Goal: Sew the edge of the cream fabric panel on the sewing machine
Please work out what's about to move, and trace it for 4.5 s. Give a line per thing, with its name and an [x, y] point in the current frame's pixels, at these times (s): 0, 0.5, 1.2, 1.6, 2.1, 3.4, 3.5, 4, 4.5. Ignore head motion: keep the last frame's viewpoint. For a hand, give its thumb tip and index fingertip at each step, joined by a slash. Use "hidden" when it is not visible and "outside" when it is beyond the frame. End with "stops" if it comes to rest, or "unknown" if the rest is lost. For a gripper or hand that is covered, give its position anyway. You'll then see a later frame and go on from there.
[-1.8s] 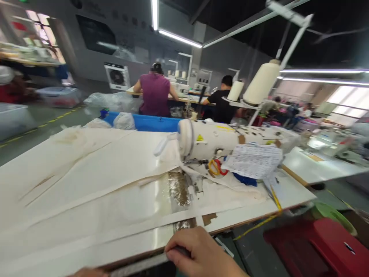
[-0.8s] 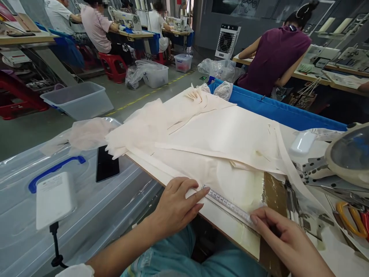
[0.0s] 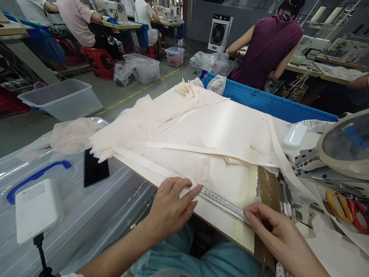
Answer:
white and yellow measuring tape: [221, 202] [223, 202] [223, 199] [236, 209] [245, 213] [243, 214] [244, 214] stops
left hand: [192, 198]/[202, 186] [192, 195]/[203, 186] [249, 245]/[258, 220] [252, 245]/[260, 222] [253, 243]/[262, 223] outside/[309, 256] outside/[309, 256] outside/[313, 257] outside/[313, 258]
right hand: [245, 210]/[245, 222] [249, 212]/[246, 216] [253, 216]/[249, 213] [292, 236]/[288, 242] [297, 241]/[294, 244] [347, 275]/[342, 275] [348, 275]/[342, 275] [347, 275]/[342, 275] outside

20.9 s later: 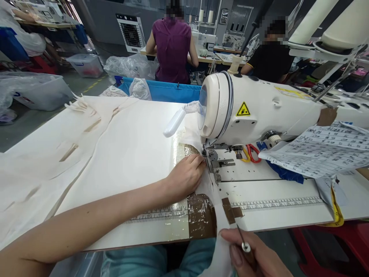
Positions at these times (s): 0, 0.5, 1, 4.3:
cream fabric panel: [213, 199] [206, 194] [206, 190] [209, 218]
left hand: [201, 172]/[205, 165] [198, 158]/[201, 161] [201, 162]/[203, 162] [195, 164]/[207, 166]

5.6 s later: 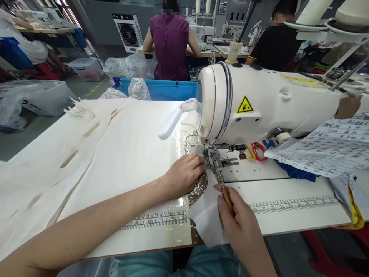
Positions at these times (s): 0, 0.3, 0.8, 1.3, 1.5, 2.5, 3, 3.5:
cream fabric panel: [206, 206] [205, 203] [198, 204] [205, 191] [202, 187] [201, 184] stops
wooden-handled awl: [225, 192] [224, 190] [215, 203] [222, 188] [219, 184] [215, 176] stops
left hand: [199, 170]/[208, 168] [198, 170]/[206, 162] [204, 171]/[203, 166] [197, 159]/[203, 162] [197, 158]/[203, 161] [202, 157]/[204, 161] [202, 157]/[202, 161] [199, 156]/[202, 159]
right hand: [219, 195]/[213, 188] [219, 194]/[214, 185] [208, 208]/[203, 189] [223, 196]/[221, 182] [222, 187]/[217, 177] [220, 183]/[214, 174] stops

